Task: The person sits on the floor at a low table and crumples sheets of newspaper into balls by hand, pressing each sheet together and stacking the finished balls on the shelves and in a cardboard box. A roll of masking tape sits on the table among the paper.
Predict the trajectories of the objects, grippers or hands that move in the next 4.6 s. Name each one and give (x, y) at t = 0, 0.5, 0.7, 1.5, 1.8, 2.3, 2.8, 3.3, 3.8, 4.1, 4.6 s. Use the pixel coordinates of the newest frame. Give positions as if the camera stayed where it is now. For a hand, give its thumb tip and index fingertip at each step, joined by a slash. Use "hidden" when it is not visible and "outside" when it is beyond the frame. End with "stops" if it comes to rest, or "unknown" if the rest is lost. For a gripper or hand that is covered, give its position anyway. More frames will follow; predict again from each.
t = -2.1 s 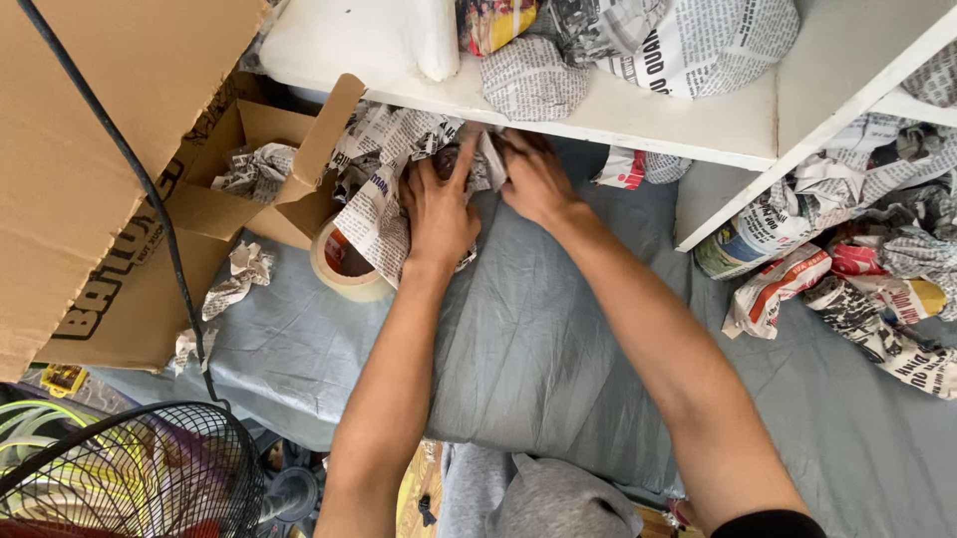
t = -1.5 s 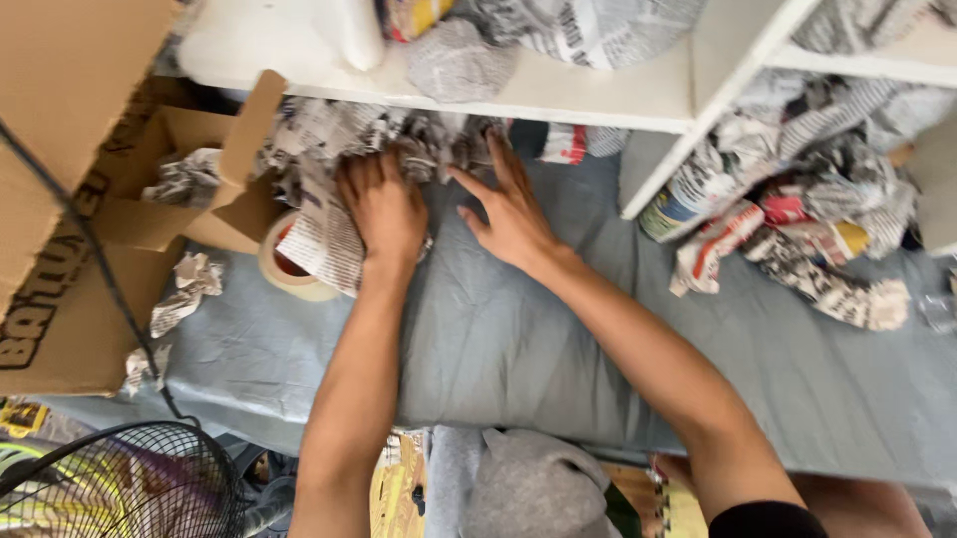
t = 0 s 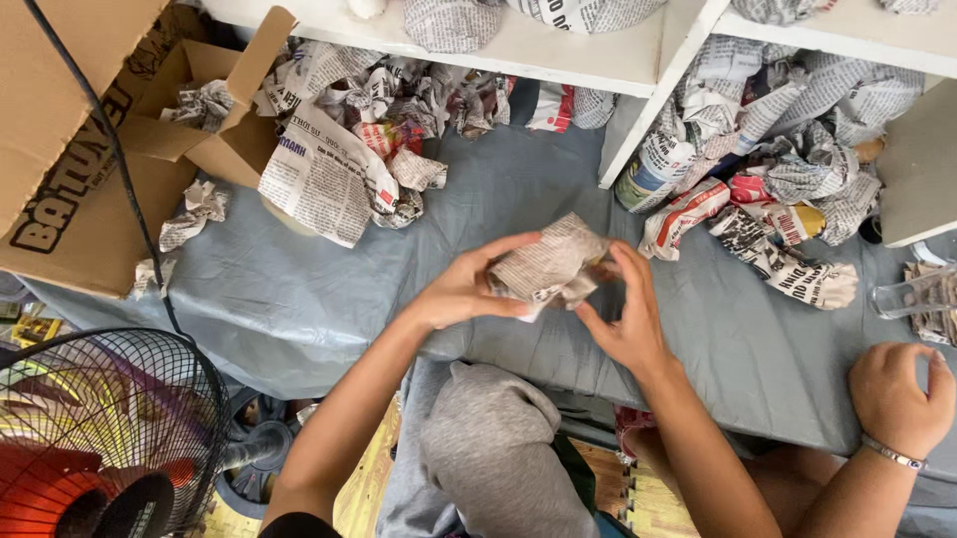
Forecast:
newspaper piece with pink and yellow pictures: (546, 265) (533, 266) (518, 249) (518, 244) (475, 241) (465, 196) (425, 180) (439, 152) (443, 159) (442, 167) (451, 194)
left hand: (522, 310)/(538, 238) (501, 243)/(520, 254) (484, 231)/(500, 236) (461, 263)/(448, 218) (404, 264)/(415, 216) (457, 264)/(475, 226) (406, 222)/(402, 187) (434, 185)/(406, 145) (436, 183)/(418, 180) (443, 197)/(446, 176) (458, 165)/(447, 115)
right hand: (578, 301)/(614, 245) (578, 298)/(575, 278) (582, 296)/(582, 282) (592, 266)/(605, 243) (592, 266)/(600, 258) (618, 246)/(678, 212) (638, 226)/(682, 196) (576, 267)/(574, 254) (503, 80)/(515, 65) (485, 64)/(492, 38) (480, 203)/(476, 192)

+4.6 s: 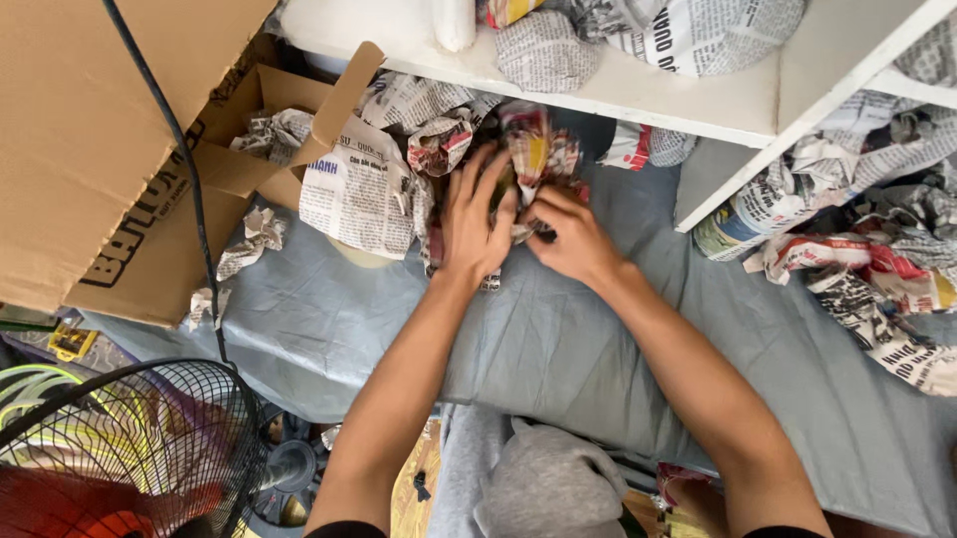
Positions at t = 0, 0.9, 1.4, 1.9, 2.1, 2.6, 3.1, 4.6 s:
newspaper piece with pink and yellow pictures: (505, 224) (508, 244) (516, 241) (512, 234) (502, 224) hidden hidden hidden
large black-and-white newspaper sheet: hidden hidden (570, 140) (614, 254) (616, 283) (587, 306) (584, 309) (603, 271)
pile of crumpled newspaper: (449, 164) (434, 173) (437, 171) (438, 165) (429, 160) (442, 177) (398, 150) (436, 152)
left hand: (514, 194)/(507, 143) (517, 201)/(417, 129) (516, 197)/(430, 122) (495, 192)/(463, 138) (471, 182)/(456, 140) (536, 262)/(517, 205) (511, 147)/(496, 110) (590, 274)/(592, 237)
right hand: (530, 233)/(527, 221) (492, 120)/(517, 78) (576, 160)/(589, 134) (633, 288)/(653, 247) (617, 321)/(628, 285) (595, 340)/(599, 304) (591, 351)/(598, 315) (618, 297)/(645, 290)

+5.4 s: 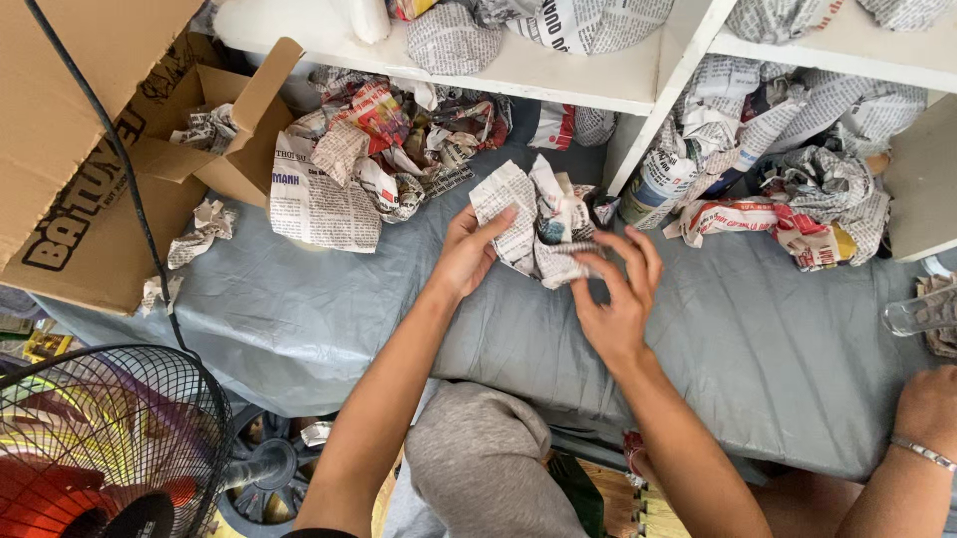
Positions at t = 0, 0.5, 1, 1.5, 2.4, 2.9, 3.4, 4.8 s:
large black-and-white newspaper sheet: (535, 221) (553, 226) (524, 246) (527, 273) (544, 274) (538, 299) (538, 296) (565, 248)
left hand: (507, 214)/(511, 197) (480, 197)/(485, 185) (471, 264)/(465, 197) (511, 227)/(509, 209) (509, 249)/(514, 215) (523, 278)/(538, 253) (535, 267)/(541, 245) (517, 234)/(493, 188)
right hand: (578, 272)/(587, 252) (646, 258)/(661, 256) (537, 331)/(539, 337) (567, 284)/(587, 238) (590, 256)/(614, 228) (542, 301)/(539, 263) (575, 288)/(567, 261) (574, 263)/(583, 239)

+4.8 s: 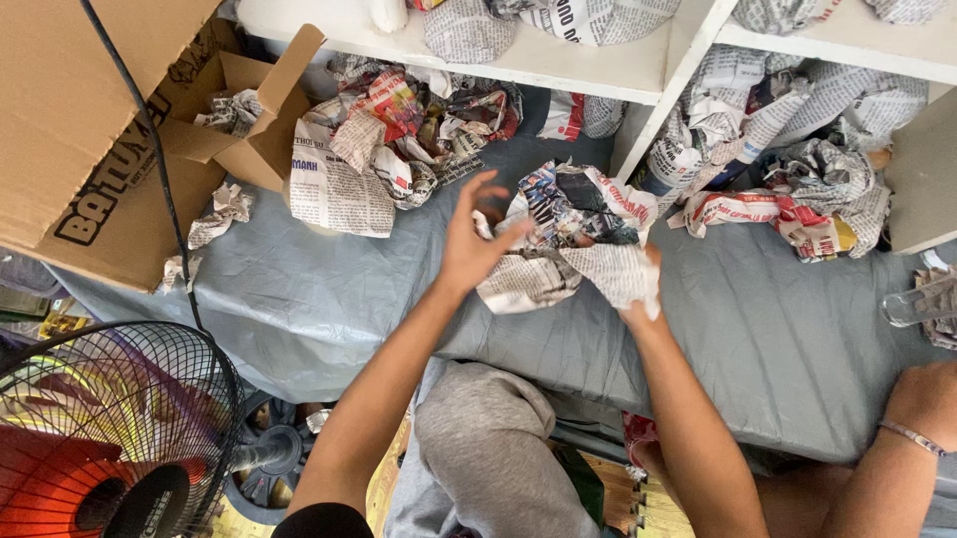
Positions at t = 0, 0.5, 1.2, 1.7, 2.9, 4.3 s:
large black-and-white newspaper sheet: (571, 239) (557, 262) (540, 218) (555, 259) (538, 258) (569, 277)
left hand: (524, 224)/(501, 180) (539, 267)/(547, 247) (473, 206)/(482, 208) (460, 239)/(464, 245) (490, 296)/(529, 267) (508, 305)/(561, 286)
right hand: (579, 255)/(588, 231) (571, 272)/(576, 233) (615, 267)/(644, 224) (652, 284)/(685, 234) (511, 325)/(512, 285) (648, 274)/(628, 258)

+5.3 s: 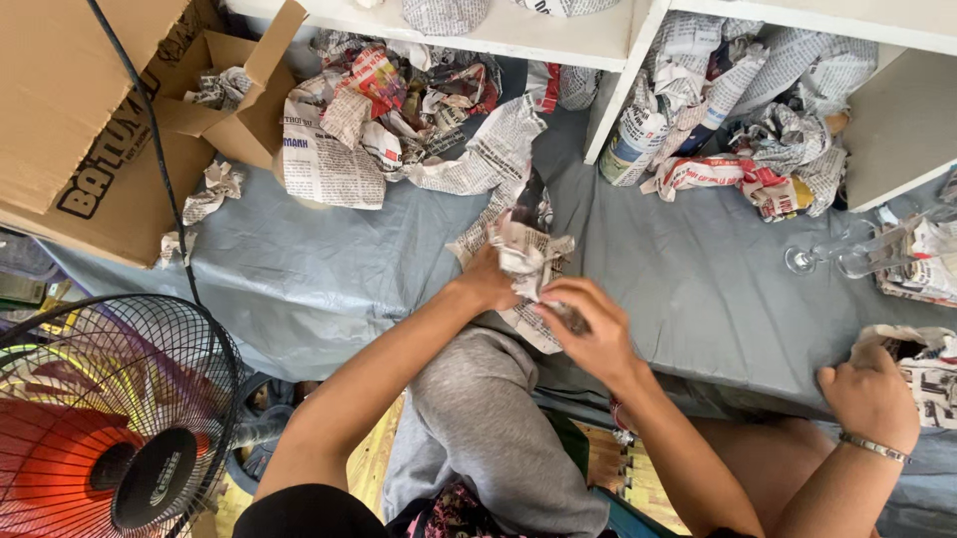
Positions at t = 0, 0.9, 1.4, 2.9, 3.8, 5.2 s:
large black-and-white newspaper sheet: (519, 251) (547, 267) (556, 263) (567, 275) (578, 291) (536, 283)
left hand: (531, 287)/(542, 252) (551, 261)/(537, 217) (553, 258)/(557, 213) (551, 271)/(569, 178) (555, 296)/(556, 291) (493, 281)/(516, 245)
right hand: (538, 310)/(546, 292) (590, 253)/(582, 233) (621, 253)/(617, 234) (595, 281)/(592, 263) (622, 264)/(633, 246) (679, 278)/(685, 262)

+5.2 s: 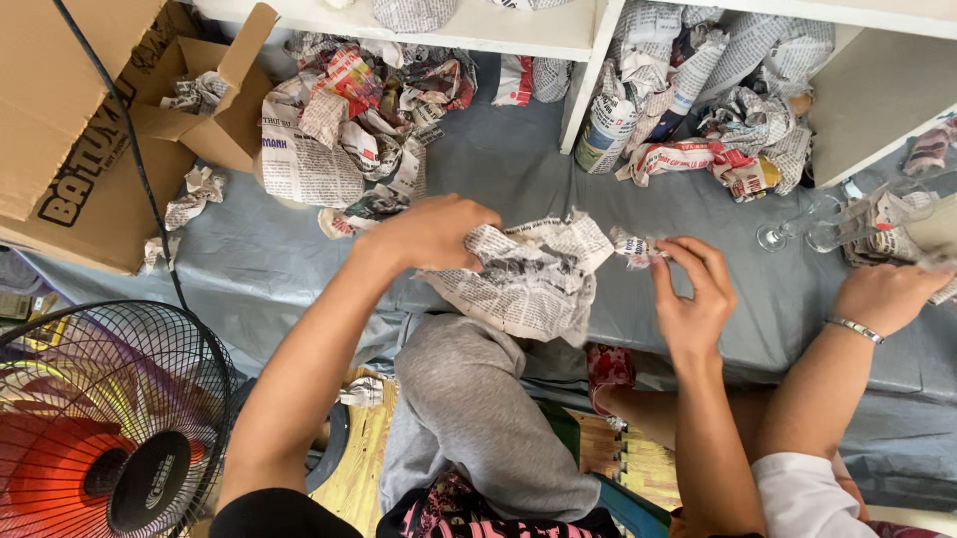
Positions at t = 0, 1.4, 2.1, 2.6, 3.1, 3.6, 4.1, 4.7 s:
large black-and-white newspaper sheet: (520, 273) (456, 164) (478, 172) (501, 178) (490, 173) (477, 192) (481, 185) (485, 189)
small torn red-and-white newspaper scrap: (636, 248) (606, 342) (600, 345) stops
left hand: (478, 273)/(499, 236) (426, 184)/(414, 167) (449, 182)/(423, 156) (478, 242)/(429, 146) (470, 238)/(459, 160) (484, 289)/(509, 270) (523, 289)/(509, 259) (517, 297)/(509, 229)
right hand: (658, 261)/(663, 246) (614, 366)/(613, 351) (605, 369)/(603, 356) (600, 307)/(633, 263) (543, 295)/(536, 287) (553, 241)/(532, 223) (585, 215)/(557, 197) (624, 255)/(608, 204)

